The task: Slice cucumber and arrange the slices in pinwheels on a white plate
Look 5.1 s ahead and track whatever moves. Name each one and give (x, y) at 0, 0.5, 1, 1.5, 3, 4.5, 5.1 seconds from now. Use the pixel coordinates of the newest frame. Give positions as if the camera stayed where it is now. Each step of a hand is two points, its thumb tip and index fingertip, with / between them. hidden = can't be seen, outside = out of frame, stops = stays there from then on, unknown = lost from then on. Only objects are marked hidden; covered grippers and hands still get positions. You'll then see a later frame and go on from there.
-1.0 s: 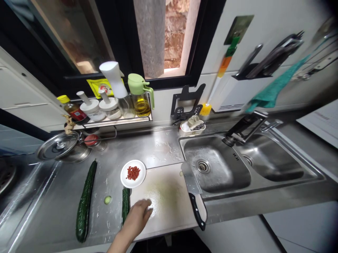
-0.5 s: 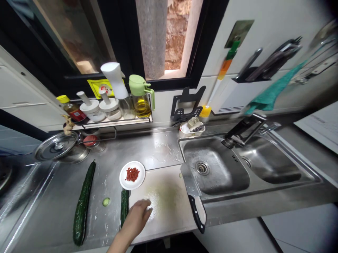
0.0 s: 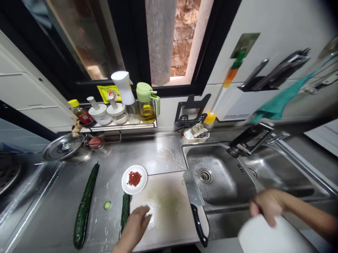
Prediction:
white square plate: (272, 238) (170, 160) (163, 159) stops
cut cucumber piece: (126, 211) (126, 211) (126, 211) (126, 211) (156, 214) hidden (162, 200)
black-handled kitchen knife: (194, 202) (194, 202) (194, 202) (194, 202) (196, 196) (172, 205) (175, 211)
left hand: (151, 215)/(153, 211) (148, 214)/(149, 211) (147, 215)/(148, 212) (146, 212)/(149, 210) (165, 210)/(167, 198) (165, 205)/(166, 199) (163, 207)/(166, 201)
right hand: (243, 185)/(244, 186) (181, 164)/(179, 158) (173, 164)/(172, 157) (174, 165)/(175, 162) (200, 210)/(199, 204) (197, 223)/(182, 213) (200, 230)/(184, 218)

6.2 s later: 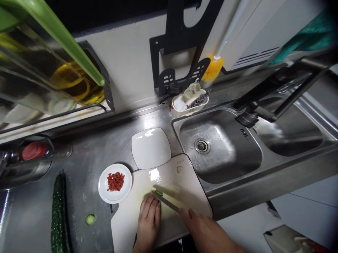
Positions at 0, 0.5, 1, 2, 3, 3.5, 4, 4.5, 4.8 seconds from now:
black-handled kitchen knife: (170, 203) (168, 201) (165, 198) (172, 206) (171, 205) (168, 201) (165, 198) (167, 196) (171, 194)
right hand: (200, 223)/(183, 218) (196, 221)/(181, 214) (190, 217)/(178, 211) (204, 229)/(186, 220) (199, 224)/(183, 218) (194, 221)/(181, 218) (190, 216)/(179, 213) (192, 216)/(179, 209) (197, 218)/(183, 209)

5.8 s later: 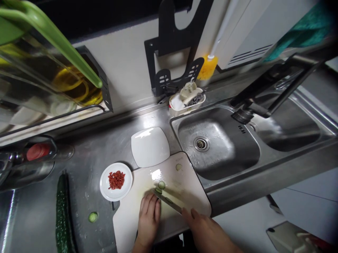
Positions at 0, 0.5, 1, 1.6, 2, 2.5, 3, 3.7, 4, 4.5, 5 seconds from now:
black-handled kitchen knife: (172, 203) (171, 202) (169, 200) (166, 196) (163, 195) (170, 201) (170, 202) (167, 200) (166, 197) (162, 194) (167, 197)
right hand: (202, 226)/(185, 218) (200, 222)/(184, 217) (196, 217)/(181, 212) (190, 213)/(179, 210) (186, 210)/(177, 208) (198, 220)/(183, 213) (199, 222)/(184, 216) (195, 217)/(181, 214) (190, 215)/(179, 213) (185, 209)/(176, 207) (194, 216)/(181, 211)

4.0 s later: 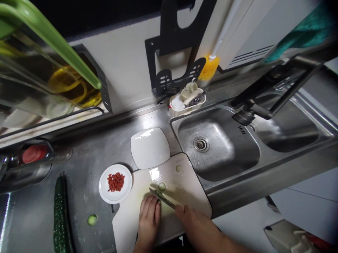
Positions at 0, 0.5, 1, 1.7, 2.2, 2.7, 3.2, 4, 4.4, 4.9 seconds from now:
black-handled kitchen knife: (166, 199) (163, 196) (167, 199) (171, 205) (168, 202) (165, 199) (162, 195) (170, 203) (171, 205) (168, 202)
right hand: (191, 217)/(180, 215) (185, 212)/(177, 209) (195, 219)/(181, 214) (198, 223)/(185, 220) (196, 219)/(183, 216) (189, 215)/(181, 214) (184, 211)/(175, 207) (198, 222)/(183, 216) (199, 223)/(185, 220) (196, 222)/(182, 217)

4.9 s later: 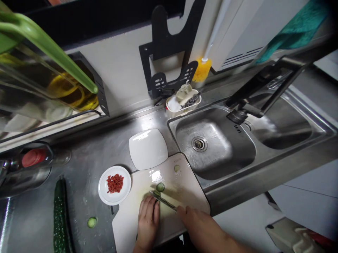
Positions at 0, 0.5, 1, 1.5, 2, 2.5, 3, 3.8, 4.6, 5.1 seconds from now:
black-handled kitchen knife: (167, 202) (164, 199) (161, 196) (163, 195) (169, 204) (168, 203) (165, 201) (162, 197) (166, 201) (168, 205)
right hand: (194, 219)/(181, 216) (188, 215)/(179, 215) (182, 211)/(175, 208) (186, 211)/(176, 209) (196, 222)/(183, 218) (195, 221)/(181, 217) (190, 218)/(181, 216) (184, 212)/(176, 210) (194, 219)/(181, 217) (195, 222)/(183, 220)

